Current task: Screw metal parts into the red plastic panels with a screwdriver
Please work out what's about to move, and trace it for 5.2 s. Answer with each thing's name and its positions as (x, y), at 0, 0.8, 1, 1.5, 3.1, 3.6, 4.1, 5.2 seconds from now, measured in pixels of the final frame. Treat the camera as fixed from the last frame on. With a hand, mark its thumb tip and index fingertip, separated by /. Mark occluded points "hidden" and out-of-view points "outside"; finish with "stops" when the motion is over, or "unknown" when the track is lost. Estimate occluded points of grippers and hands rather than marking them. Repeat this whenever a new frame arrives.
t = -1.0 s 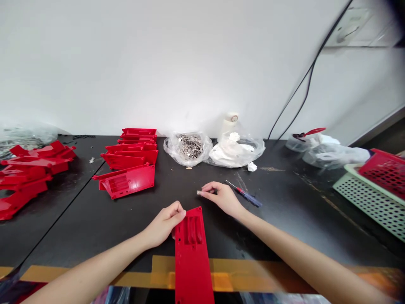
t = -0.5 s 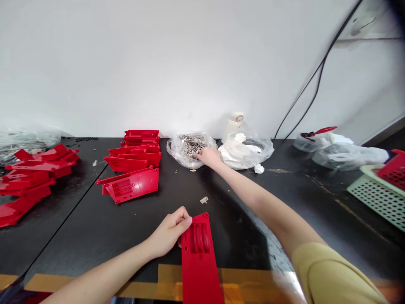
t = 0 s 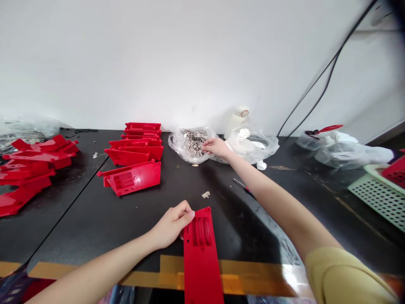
small metal contact plate: (206, 194) (206, 194) (206, 194) (206, 194) (206, 194) (206, 194) (211, 184) (204, 220)
small metal contact plate: (203, 149) (214, 184) (212, 192) (206, 186) outside outside stops
right hand: (200, 148)/(201, 148) (211, 186)/(210, 182) (208, 193)/(205, 192) (210, 182)/(208, 183) outside (135, 175)/(137, 175) (213, 184)/(213, 179) (209, 221)/(202, 220)

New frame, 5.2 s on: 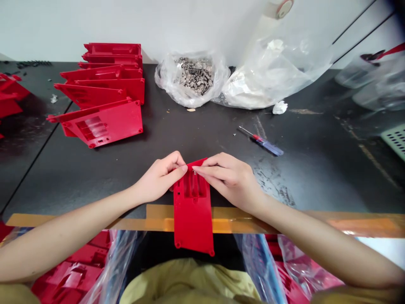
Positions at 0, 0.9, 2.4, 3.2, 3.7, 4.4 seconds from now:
purple-handled screwdriver: (262, 142) (262, 142) (262, 182) (243, 164) (246, 191) (243, 186)
left hand: (189, 167)/(181, 174) (192, 166)/(182, 172) (189, 174)/(178, 174) (195, 175)/(179, 169) (189, 177)/(174, 174) (190, 176)/(173, 174)
right hand: (202, 172)/(193, 172) (213, 160)/(211, 158) (254, 182)/(262, 176) (221, 159)/(217, 170) (232, 180)/(226, 197) (212, 169)/(218, 182)

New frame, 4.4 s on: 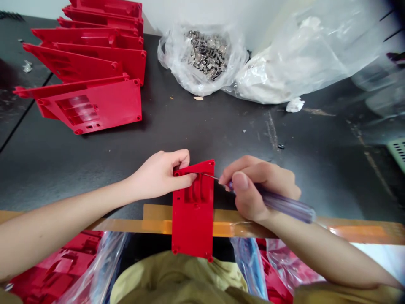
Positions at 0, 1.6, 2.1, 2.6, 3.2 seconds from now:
purple-handled screwdriver: (261, 196) hidden hidden (282, 212) (271, 213)

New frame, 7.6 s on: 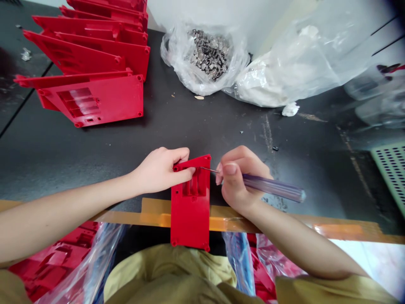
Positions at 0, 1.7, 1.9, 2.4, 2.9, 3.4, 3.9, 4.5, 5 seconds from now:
purple-handled screwdriver: hidden (251, 181) (252, 179) (253, 189) (240, 185) (244, 187) (243, 191) (241, 184) (239, 182)

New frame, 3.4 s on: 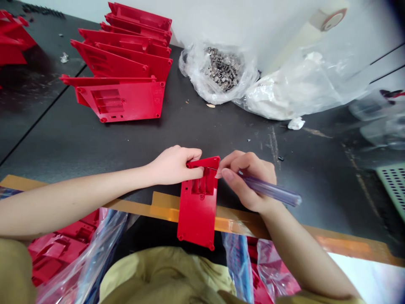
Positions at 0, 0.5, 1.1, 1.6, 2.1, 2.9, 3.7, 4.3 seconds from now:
purple-handled screwdriver: (254, 184) (253, 188) (251, 181) (250, 179) (257, 179) (247, 193) (257, 174) (258, 177)
right hand: (222, 172)/(235, 180) (220, 171)/(225, 182) (219, 162)/(223, 179) (219, 159)/(221, 177) (226, 159)/(226, 176) (215, 168)/(222, 185) (228, 156)/(227, 174) (228, 159)/(229, 175)

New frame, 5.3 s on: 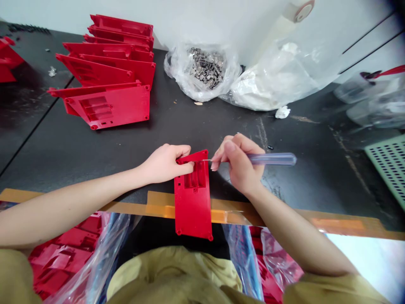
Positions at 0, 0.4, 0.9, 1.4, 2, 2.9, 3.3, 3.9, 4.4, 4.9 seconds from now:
purple-handled screwdriver: (252, 159) (243, 169) (237, 167) (236, 168) (234, 169) (277, 142) (259, 159) (244, 167) (239, 175) (237, 168)
right hand: (224, 143)/(224, 163) (212, 153)/(213, 170) (208, 152)/(214, 169) unknown

